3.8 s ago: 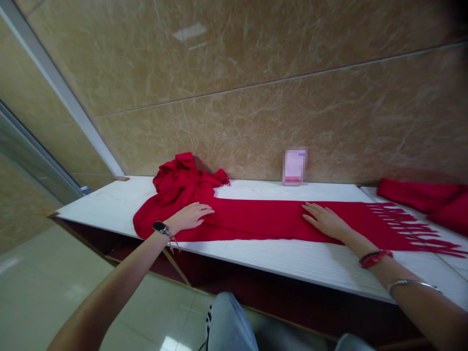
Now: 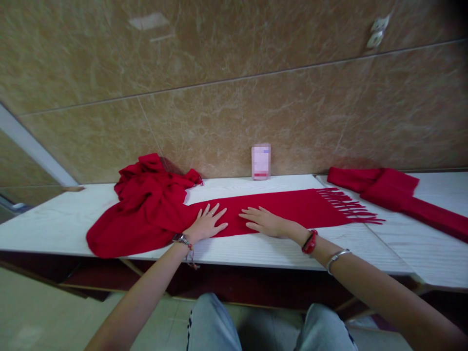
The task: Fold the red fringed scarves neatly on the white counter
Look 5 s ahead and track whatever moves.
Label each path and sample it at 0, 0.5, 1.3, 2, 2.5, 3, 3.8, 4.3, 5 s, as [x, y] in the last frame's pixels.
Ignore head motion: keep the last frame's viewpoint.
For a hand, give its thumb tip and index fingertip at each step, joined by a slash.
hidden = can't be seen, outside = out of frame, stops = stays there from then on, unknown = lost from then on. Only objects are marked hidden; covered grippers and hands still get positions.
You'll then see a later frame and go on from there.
left hand: [226, 223]/[226, 208] [221, 220]/[221, 209] [216, 221]/[216, 208] [216, 219]/[213, 207] [220, 211]/[214, 204] [223, 209]/[225, 202] [217, 210]/[217, 203] [209, 197]/[201, 192] [236, 233]/[244, 222]
right hand: [245, 225]/[237, 215] [237, 224]/[231, 213] [236, 221]/[235, 208] [229, 212]/[228, 203] unknown

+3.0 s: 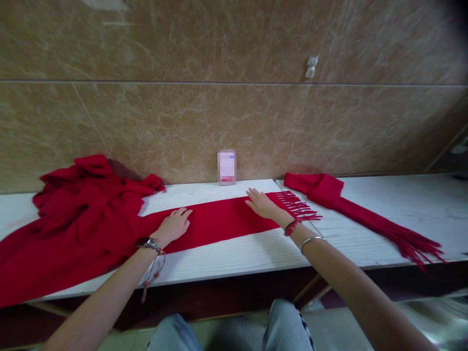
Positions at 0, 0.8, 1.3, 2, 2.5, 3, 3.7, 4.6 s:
red fringed scarf: [197, 224] [197, 224] [197, 224] [197, 224] [198, 217] [195, 218] [188, 217] [190, 221]
left hand: [185, 220]/[189, 211] [179, 222]/[180, 214] [170, 208]/[162, 202] [198, 245]/[208, 232] [192, 227]/[196, 225] [186, 231]/[192, 233] [194, 234]/[198, 236] [225, 226]/[226, 227]
right hand: [248, 202]/[246, 193] [224, 215]/[220, 205] [223, 213]/[221, 204] [223, 217]/[218, 208] [218, 236]/[214, 223] [218, 229]/[218, 232] [231, 228]/[227, 229] [241, 225]/[237, 224]

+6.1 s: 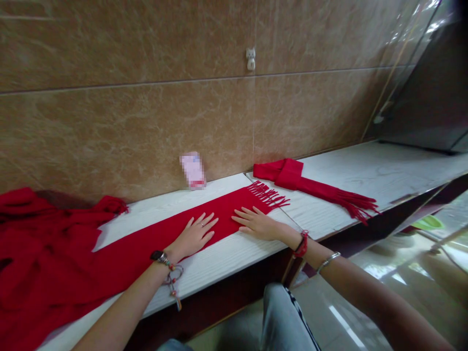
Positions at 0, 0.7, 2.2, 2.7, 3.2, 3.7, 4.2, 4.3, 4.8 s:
red fringed scarf: [157, 240] [157, 240] [157, 240] [157, 240] [143, 246] [169, 243] [151, 232] [149, 223] [176, 225]
left hand: [215, 232]/[219, 219] [173, 249]/[175, 233] [174, 246]/[176, 232] [210, 205]/[210, 202] [214, 200]/[215, 198] [213, 195]/[215, 194] [182, 166]/[182, 161] [178, 154]/[178, 149] [241, 183]/[243, 182]
right hand: [240, 230]/[232, 218] [184, 245]/[182, 227] [240, 198]/[237, 190] [234, 231]/[226, 231] [234, 228]/[233, 228] [238, 225]/[232, 224] [204, 202]/[190, 201] [206, 191]/[190, 189] [266, 208]/[257, 208]

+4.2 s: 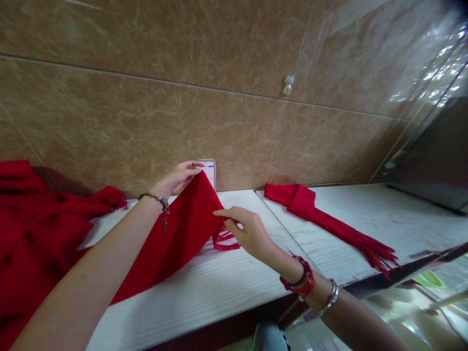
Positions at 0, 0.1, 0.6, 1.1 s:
red fringed scarf: [167, 249] [168, 238] [218, 233] [240, 224]
left hand: [203, 172]/[204, 167] [203, 159]/[203, 154] [254, 200]/[256, 200] [260, 204]/[256, 204]
right hand: [227, 220]/[211, 216] [233, 208]/[216, 202] [281, 236]/[270, 233] [287, 239]/[276, 231]

